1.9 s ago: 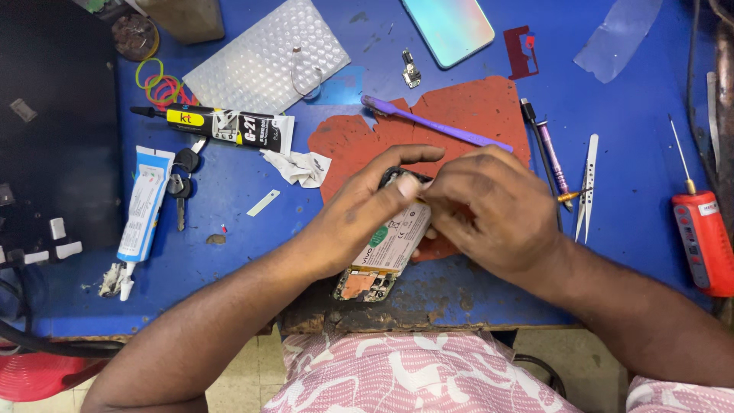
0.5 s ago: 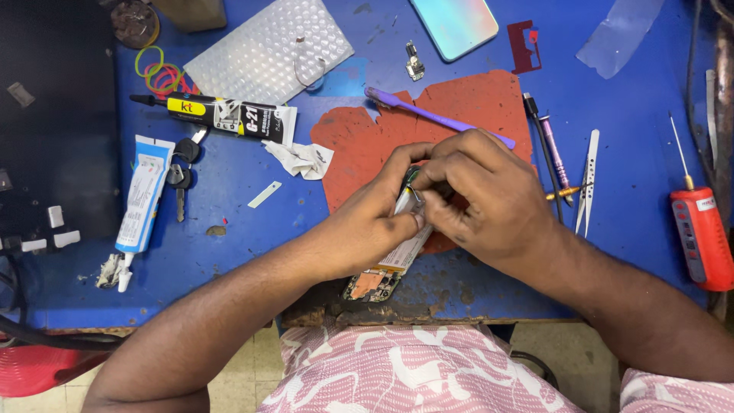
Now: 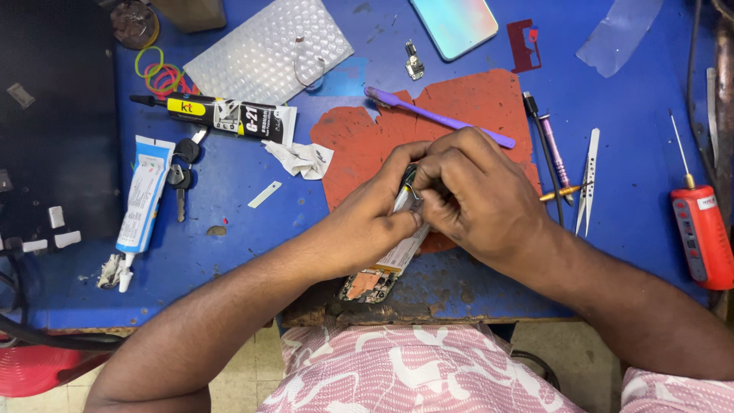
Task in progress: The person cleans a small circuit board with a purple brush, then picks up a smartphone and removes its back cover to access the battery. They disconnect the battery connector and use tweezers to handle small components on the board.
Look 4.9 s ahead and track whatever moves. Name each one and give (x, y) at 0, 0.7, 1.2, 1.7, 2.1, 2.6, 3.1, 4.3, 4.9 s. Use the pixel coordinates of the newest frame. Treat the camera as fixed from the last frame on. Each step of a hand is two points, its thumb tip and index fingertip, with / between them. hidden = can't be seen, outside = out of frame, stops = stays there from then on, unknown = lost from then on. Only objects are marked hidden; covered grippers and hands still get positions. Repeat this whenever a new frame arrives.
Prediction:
opened smartphone with exposed battery: (392, 239) (394, 215) (398, 221) (399, 230) stops
small green circuit board: (412, 177) (471, 138) (451, 141) (422, 165) (413, 171) (411, 172) stops
left hand: (420, 216)/(431, 146) (415, 196)/(427, 162) (408, 188)/(436, 155) (417, 189)/(436, 165) (413, 192)/(437, 163) (407, 198)/(432, 166) stops
right hand: (423, 193)/(429, 177) (478, 152)/(490, 119) (480, 155)/(480, 138) (454, 174)/(451, 160) (437, 189)/(432, 173) (442, 192)/(426, 171) (441, 201)/(429, 176) (443, 206)/(428, 178) (444, 206)/(422, 173)

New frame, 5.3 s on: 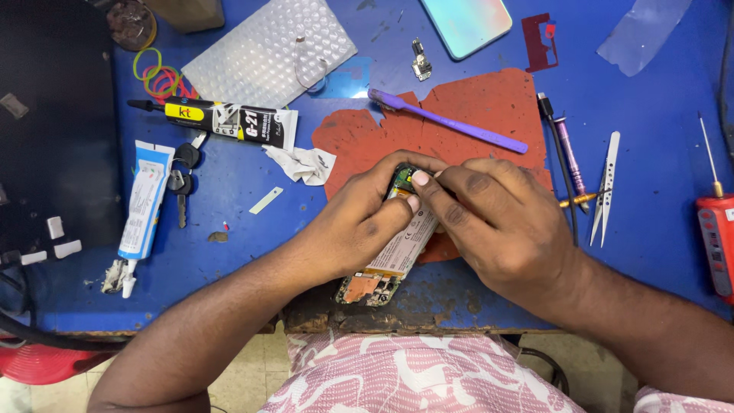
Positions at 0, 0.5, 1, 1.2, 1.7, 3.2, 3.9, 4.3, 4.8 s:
opened smartphone with exposed battery: (397, 237) (394, 235) (421, 226) (433, 233) (428, 229) (407, 239) (405, 241) (408, 250) (407, 259)
small green circuit board: (407, 179) (406, 178) (432, 198) hidden hidden (417, 182) (419, 183) (419, 190) (420, 196)
left hand: (409, 199)/(437, 171) (410, 189)/(446, 176) (419, 206)/(454, 159) (425, 237)/(457, 161) (422, 228)/(453, 150) (416, 197)/(444, 136) (415, 188)/(441, 146) (427, 207)/(437, 132) (422, 222)/(424, 140)
right hand: (441, 214)/(426, 179) (445, 213)/(426, 185) (451, 215)/(497, 201) (450, 239)/(470, 199) (451, 227)/(478, 203) (453, 189)/(464, 177) (451, 194)/(446, 167) (440, 200)/(432, 169) (431, 202)/(431, 185)

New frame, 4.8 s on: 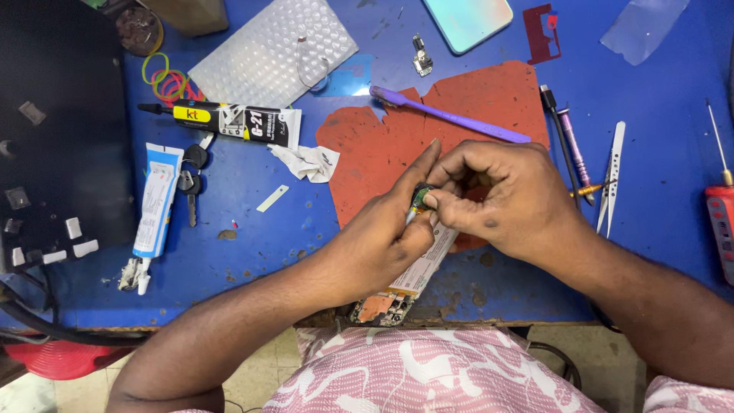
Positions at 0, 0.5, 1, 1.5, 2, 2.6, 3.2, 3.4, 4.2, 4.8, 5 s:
opened smartphone with exposed battery: (412, 259) (410, 258) (412, 258) (409, 249) (405, 246) (406, 242) (399, 242) (400, 242) (401, 243) (356, 217) (329, 233)
small green circuit board: (423, 197) (426, 199) (427, 198) (428, 192) (421, 182) (414, 180) (416, 182) (419, 174) (429, 146) (485, 160) (472, 165)
left hand: (425, 222)/(426, 142) (433, 222)/(426, 135) (429, 229)/(422, 138) (420, 220)/(431, 128) (419, 209)/(421, 127) (419, 204)/(417, 117) (412, 202)/(420, 125) (413, 204)/(419, 128) (423, 207)/(417, 118) (379, 186)/(391, 163) (364, 211)/(355, 195)
right hand: (435, 203)/(434, 185) (441, 199)/(429, 182) (437, 208)/(434, 195) (464, 196)/(449, 161) (450, 184)/(444, 155) (438, 191)/(429, 152) (439, 196)/(433, 155) (446, 196)/(440, 155) (445, 177)/(439, 162) (516, 163)/(503, 147) (471, 139)/(472, 120)

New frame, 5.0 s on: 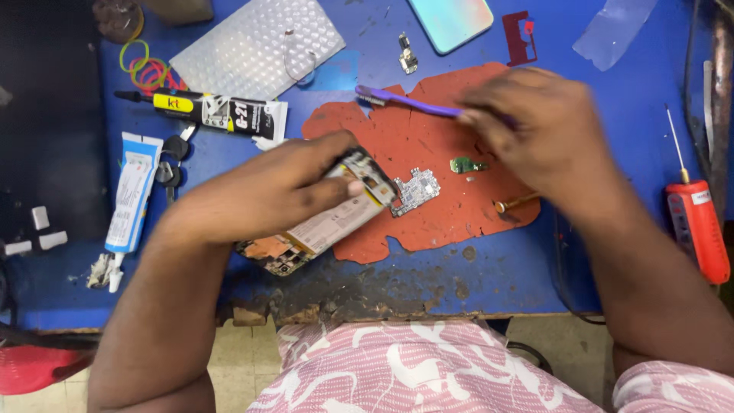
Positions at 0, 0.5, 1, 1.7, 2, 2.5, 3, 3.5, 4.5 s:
opened smartphone with exposed battery: (321, 213) (343, 235) (339, 233) (353, 238) (353, 239) (343, 236) (355, 223) (340, 211) (340, 213)
purple toothbrush: (436, 109) (433, 177) (438, 210) (426, 214) (429, 218) (464, 238) (582, 140) stops
metal tweezers: (595, 165) (595, 165) (595, 165) (595, 165) (595, 165) (595, 165) (595, 165) (634, 162) (457, 196)
left hand: (356, 193)/(347, 178) (384, 217)/(373, 210) (382, 215)/(379, 205) (396, 208)/(394, 196) (397, 208)/(399, 194) (387, 214)/(387, 199) (367, 211)/(388, 184) (370, 254)/(394, 189) (360, 256)/(381, 222)
right hand: (461, 127)/(462, 108) (447, 186)/(436, 174) (437, 225)/(436, 208) (426, 245)/(424, 214) (430, 247)/(428, 217) (475, 254)/(472, 246) (573, 172)/(596, 144) (641, 195)/(666, 177) (453, 217)/(443, 217)

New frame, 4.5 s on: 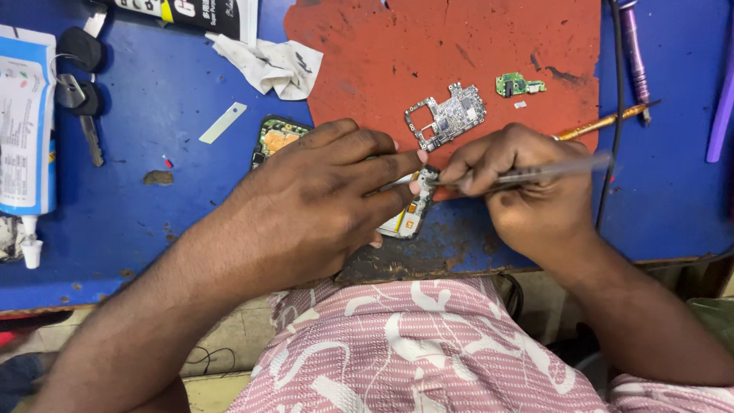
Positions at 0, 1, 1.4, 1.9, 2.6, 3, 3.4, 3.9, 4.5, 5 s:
metal tweezers: (528, 174) (523, 177) (528, 169) (525, 169) (520, 172) (531, 178) (529, 205) (530, 211) (523, 182) (525, 188)
left hand: (373, 238)/(404, 194) (370, 236)/(395, 205) (371, 232)/(399, 206) (364, 227)/(400, 204) (367, 226)/(397, 203) (370, 228)/(402, 203) (367, 221)/(397, 200) (367, 227)/(398, 200) stops
right hand: (489, 177)/(481, 183) (491, 188)/(482, 185) (493, 185)/(481, 184) (496, 186)/(483, 183) (493, 188)/(478, 187) (485, 185)/(479, 187) (474, 183)/(482, 195) (478, 190)/(476, 197) (480, 183)/(477, 190) (475, 180)/(473, 191)

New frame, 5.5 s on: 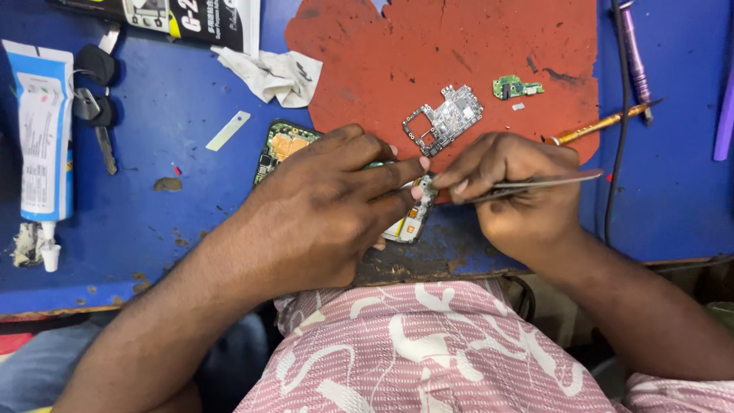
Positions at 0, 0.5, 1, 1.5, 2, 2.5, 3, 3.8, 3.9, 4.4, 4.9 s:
opened smartphone with exposed battery: (345, 181) (345, 180) (347, 177) (347, 177) (346, 179) (347, 179) (347, 179) (358, 192) (332, 190) (354, 195) (365, 186)
metal tweezers: (524, 186) (529, 185) (525, 196) (519, 170) (527, 166) (531, 168) (527, 170) (536, 168) (494, 149) (518, 149) (527, 159)
left hand: (373, 226)/(412, 192) (372, 225)/(401, 198) (372, 226)/(404, 195) (375, 220)/(408, 190) (372, 221)/(401, 197) (376, 225)/(399, 202) (371, 223)/(400, 202) (372, 254)/(419, 212) (362, 253)/(404, 213) (374, 259)/(416, 216) (379, 243)/(425, 205)
right hand: (474, 182)/(475, 191) (481, 181)/(481, 191) (494, 191)/(481, 192) (489, 182)/(475, 182) (493, 181)/(481, 182) (503, 189)/(486, 185) (499, 187)/(482, 187) (481, 174)/(479, 184) (463, 170)/(455, 173) (485, 153)/(488, 159) (618, 139)/(657, 152)

